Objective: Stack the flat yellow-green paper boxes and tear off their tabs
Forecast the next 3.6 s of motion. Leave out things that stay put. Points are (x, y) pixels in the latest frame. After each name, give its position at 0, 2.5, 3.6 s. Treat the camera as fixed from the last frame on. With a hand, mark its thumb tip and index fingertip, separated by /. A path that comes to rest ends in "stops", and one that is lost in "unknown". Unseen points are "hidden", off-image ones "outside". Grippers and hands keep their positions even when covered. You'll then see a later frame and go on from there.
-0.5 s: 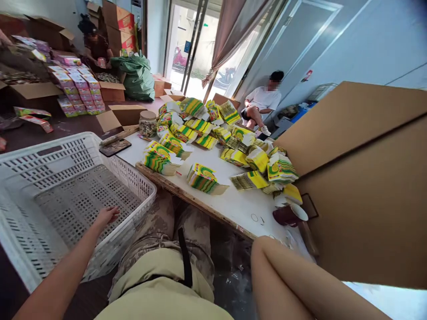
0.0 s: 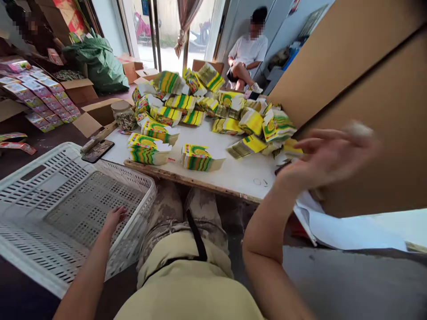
left hand: (124, 208)/(124, 209) (132, 212)/(129, 220) unknown
right hand: (299, 139)/(295, 134) (226, 173)/(226, 176) (233, 170)/(233, 169)

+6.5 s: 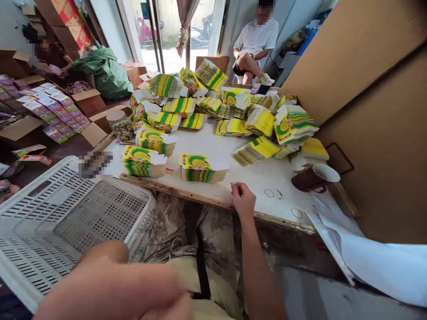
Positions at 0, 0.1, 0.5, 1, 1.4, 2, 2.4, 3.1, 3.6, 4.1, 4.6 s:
white plastic basket: (80, 222) (80, 222) (80, 222) (80, 222) (80, 222) (78, 225) (83, 229) (85, 232) (83, 236) (80, 239) (80, 239)

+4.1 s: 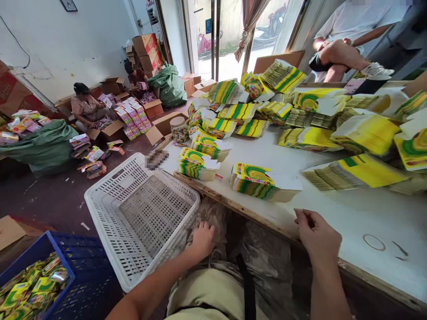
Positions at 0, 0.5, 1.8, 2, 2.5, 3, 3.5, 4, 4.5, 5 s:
left hand: (215, 243)/(212, 232) (208, 253)/(209, 250) (219, 246)/(216, 246) (218, 243)/(215, 242) (217, 240)/(215, 240) (216, 236)/(213, 237) (216, 232)/(215, 235) (216, 233)/(216, 235) (216, 233)/(215, 235) (219, 234)/(220, 235)
right hand: (297, 211)/(296, 213) (296, 211)/(295, 214) (293, 211)/(294, 217) (292, 210)/(293, 216) (293, 209)/(292, 214) (292, 209)/(290, 214) (291, 211)/(290, 214) (290, 211)/(289, 214) (291, 211)/(290, 214) (302, 211)/(305, 210)

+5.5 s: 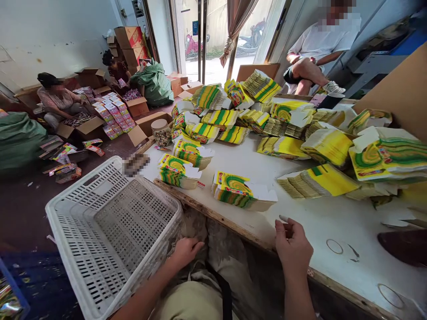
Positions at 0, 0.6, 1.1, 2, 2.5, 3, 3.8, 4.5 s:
clear jar of seeds: (161, 135) (161, 135) (162, 135) (184, 189) (206, 243) (219, 245) (209, 241) (208, 237)
round beige jar lid: (159, 124) (159, 124) (161, 122) (184, 179) (210, 241) (229, 245) (216, 239) (218, 236)
left hand: (202, 242)/(197, 253) (153, 129)/(138, 123) (170, 126)/(153, 119) unknown
right hand: (278, 221)/(280, 220) (272, 221)/(277, 221) (272, 219)/(277, 223) (275, 216)/(277, 215) (240, 231)/(240, 221) (194, 249)/(209, 221) (206, 246)/(213, 227) (206, 243)/(219, 222)

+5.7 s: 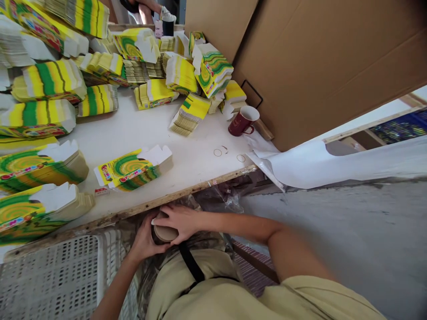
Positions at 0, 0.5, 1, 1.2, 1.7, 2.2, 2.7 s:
round beige jar lid: (165, 228) (168, 230) (166, 226) (167, 229) (170, 230) (166, 228) (178, 228)
left hand: (166, 240)/(158, 213) (167, 243)/(160, 215) (168, 241)/(158, 212) (169, 240)/(159, 213) (171, 248)/(162, 214) (169, 246)/(160, 214) (169, 250)/(159, 211)
right hand: (171, 243)/(153, 223) (180, 232)/(158, 235) (168, 244)/(159, 211) (173, 238)/(157, 217) (181, 232)/(161, 233) (172, 245)/(155, 217) (185, 241)/(159, 221)

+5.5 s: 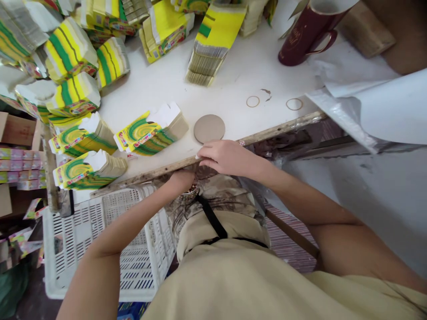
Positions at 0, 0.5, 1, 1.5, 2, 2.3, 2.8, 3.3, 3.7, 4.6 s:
round beige jar lid: (209, 129) (209, 129) (205, 132) (202, 150) (185, 187) stops
right hand: (201, 163)/(201, 161) (202, 154)/(202, 156) (200, 148)/(201, 122) (198, 169)/(190, 142) (189, 198)/(176, 178) (190, 195)/(176, 177) (189, 198)/(177, 180) (191, 208)/(185, 173) (195, 205)/(177, 176) (185, 200)/(183, 173)

